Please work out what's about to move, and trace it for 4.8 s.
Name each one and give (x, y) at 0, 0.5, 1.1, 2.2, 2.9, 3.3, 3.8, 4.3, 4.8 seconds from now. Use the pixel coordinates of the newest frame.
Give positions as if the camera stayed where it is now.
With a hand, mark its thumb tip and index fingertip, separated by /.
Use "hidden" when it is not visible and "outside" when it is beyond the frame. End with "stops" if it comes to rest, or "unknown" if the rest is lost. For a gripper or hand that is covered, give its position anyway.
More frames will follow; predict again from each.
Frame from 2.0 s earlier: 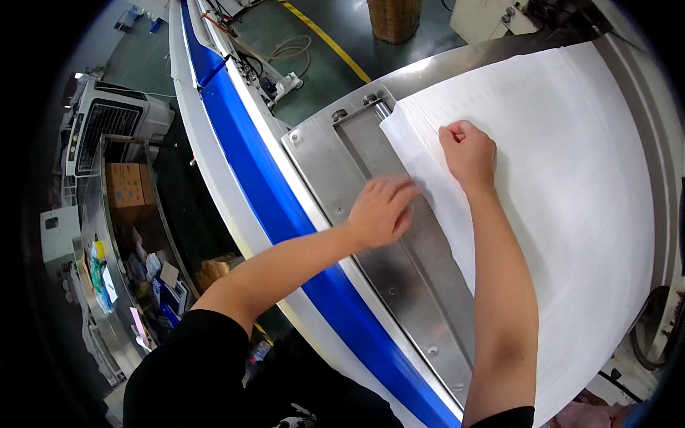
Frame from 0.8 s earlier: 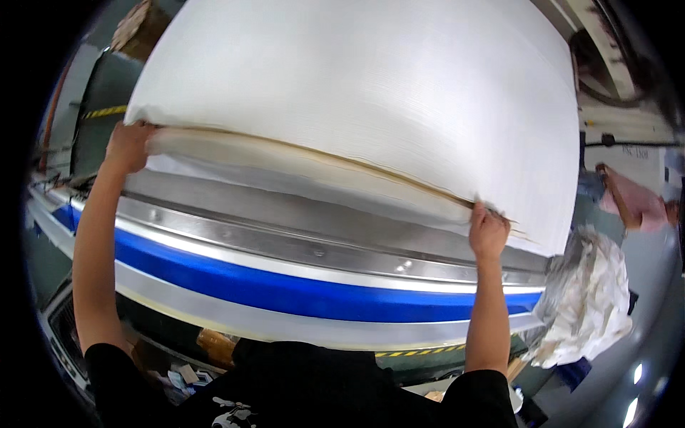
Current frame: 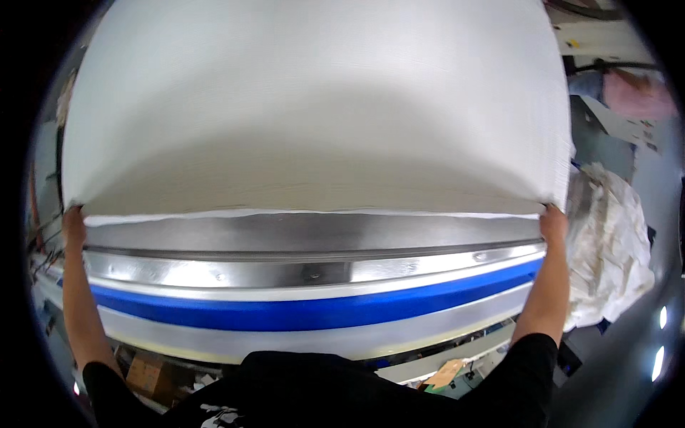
long white folded tissue stack: (316, 196) (266, 219) (289, 300) (247, 292) (247, 292) (247, 292) (247, 292) (247, 292) hidden
long white folded tissue stack: hidden hidden hidden hidden hidden hidden hidden (153, 155) (205, 182)
left hand: (76, 212)/(78, 207) (63, 254)/(66, 240) (120, 307)/(120, 302) (109, 252)/(100, 243) (123, 226)/(111, 218) (124, 227)/(112, 217) (89, 207)/(75, 197) (90, 212)/(83, 207) (85, 226)/(81, 201)
right hand: (548, 216)/(547, 204) (579, 249)/(577, 238) (536, 284)/(538, 284) (462, 277)/(470, 274) (91, 182)/(96, 174) (86, 174)/(92, 167) (87, 169)/(92, 162) (84, 173)/(90, 166) (314, 167)/(334, 162)

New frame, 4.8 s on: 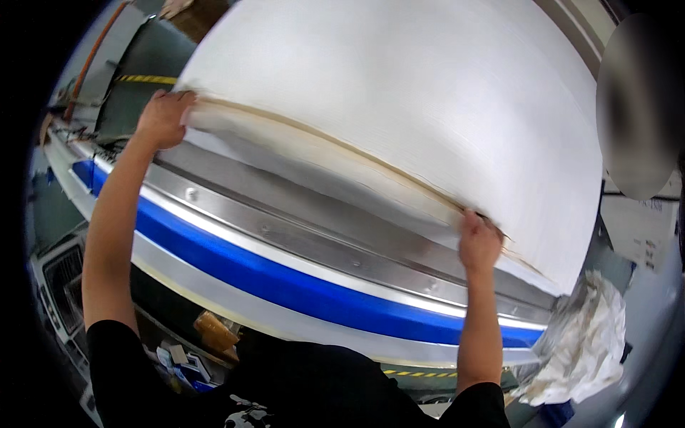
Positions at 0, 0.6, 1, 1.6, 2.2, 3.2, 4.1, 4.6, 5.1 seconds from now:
long white folded tissue stack: (337, 171) (415, 225) (408, 222) (366, 295) (324, 292) (321, 287) stops
left hand: (178, 124)/(192, 96) (166, 101)/(173, 96) (162, 107)/(169, 103) (127, 198)/(139, 190) (149, 217)/(145, 213) (202, 168)/(195, 150) (240, 160)/(232, 139) (223, 143)/(214, 120) (204, 109)/(203, 92)
right hand: (468, 215)/(470, 216) (561, 290)/(558, 293) (557, 302)/(560, 294) (554, 351)/(553, 343) (529, 358)/(529, 358) (500, 333)/(506, 332) (225, 75)/(233, 74) (230, 72)/(238, 71) (229, 70)/(238, 69)

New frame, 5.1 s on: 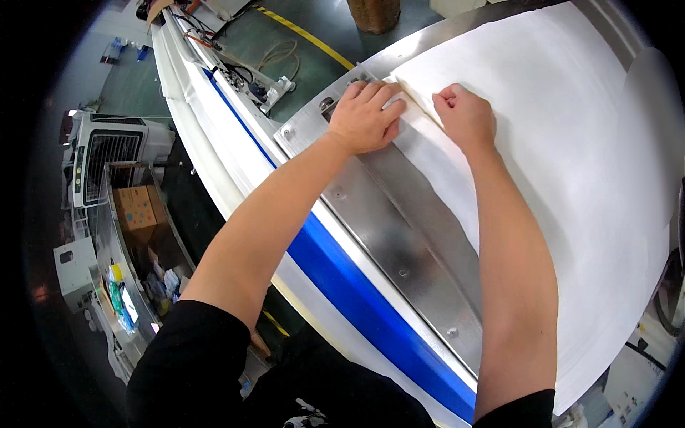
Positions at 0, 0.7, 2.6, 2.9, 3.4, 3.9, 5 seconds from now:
long white folded tissue stack: (466, 171) (523, 308) (408, 350) (404, 342) (437, 375) (408, 346) (274, 217)
left hand: (392, 118)/(403, 103) (364, 111)/(387, 98) (252, 188)/(251, 182) (249, 152)/(247, 146) (334, 197)/(335, 186) (335, 170)/(338, 153) (411, 195)/(413, 172)
right hand: (438, 98)/(443, 101) (555, 377)/(550, 375) outside outside outside outside (432, 96)/(438, 99)

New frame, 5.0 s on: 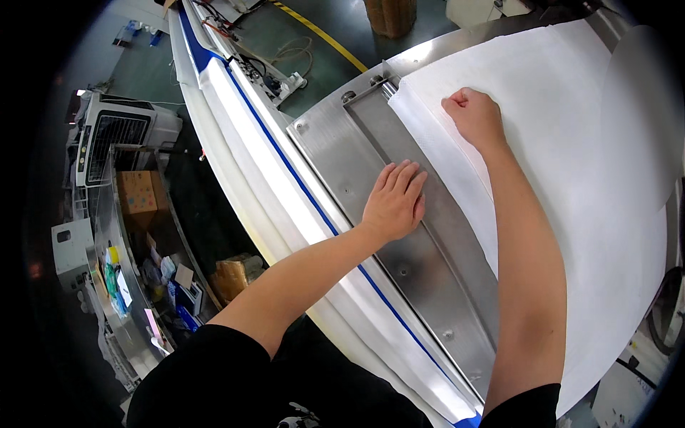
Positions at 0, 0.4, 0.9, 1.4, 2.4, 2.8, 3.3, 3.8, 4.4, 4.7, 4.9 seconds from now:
long white folded tissue stack: hidden hidden hidden (473, 171) (479, 260) (485, 299) (488, 305) (480, 329) (396, 346) (383, 330) (401, 335)
left hand: (420, 197)/(424, 174) (420, 191)/(426, 167) (409, 114)/(426, 91) (410, 115)/(419, 98) (377, 108)/(399, 99) (355, 65)/(360, 65) (353, 72)/(359, 72) (310, 89)/(320, 88) (251, 182)/(252, 177) (263, 155)/(260, 145) (282, 138)/(280, 134)
right hand: (447, 102)/(453, 106) (452, 102)/(457, 106) (454, 101)/(459, 105) (456, 101)/(461, 105) (544, 359)/(537, 361) (550, 403)/(543, 404) (539, 424)/(543, 419) outside outside outside outside

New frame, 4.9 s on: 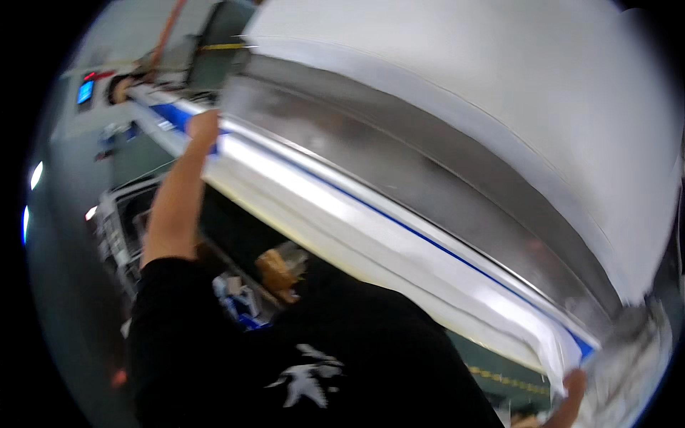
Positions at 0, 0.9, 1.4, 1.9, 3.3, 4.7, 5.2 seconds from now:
left hand: (219, 126)/(218, 125) (268, 167)/(270, 160) (406, 255)/(410, 247) (418, 263)/(416, 254) (425, 255)/(414, 251) (431, 263)/(422, 259) (428, 260)/(422, 258)
right hand: (573, 381)/(577, 379) (559, 330)/(560, 333) (461, 271)/(464, 270) (420, 264)/(424, 260) (425, 254)/(431, 251) (429, 260)/(427, 262) (426, 259)/(425, 260)

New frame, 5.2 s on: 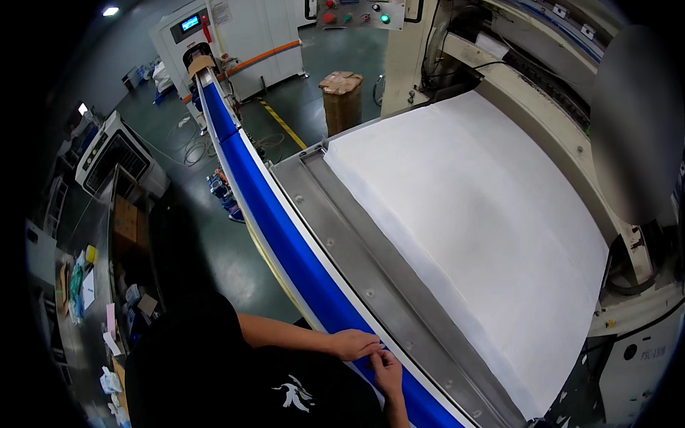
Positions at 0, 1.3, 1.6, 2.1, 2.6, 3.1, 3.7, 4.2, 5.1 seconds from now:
long white folded tissue stack: hidden hidden hidden (374, 186) (380, 211) (409, 263) (436, 314) (443, 276) (342, 327)
left hand: (379, 350)/(371, 351) (341, 213)/(343, 200) (341, 214)/(343, 200) (337, 166)/(343, 151) (325, 174)/(330, 165) (317, 163)/(327, 163) (300, 141)/(302, 142) (310, 138)/(316, 140) (248, 195)/(245, 191)
right hand: (372, 354)/(369, 356) (355, 158)/(359, 162) (355, 158)/(359, 162) (359, 159)/(362, 162) (358, 178)/(363, 182) (496, 348)/(490, 359) (524, 420)/(527, 418) outside/(546, 424) outside

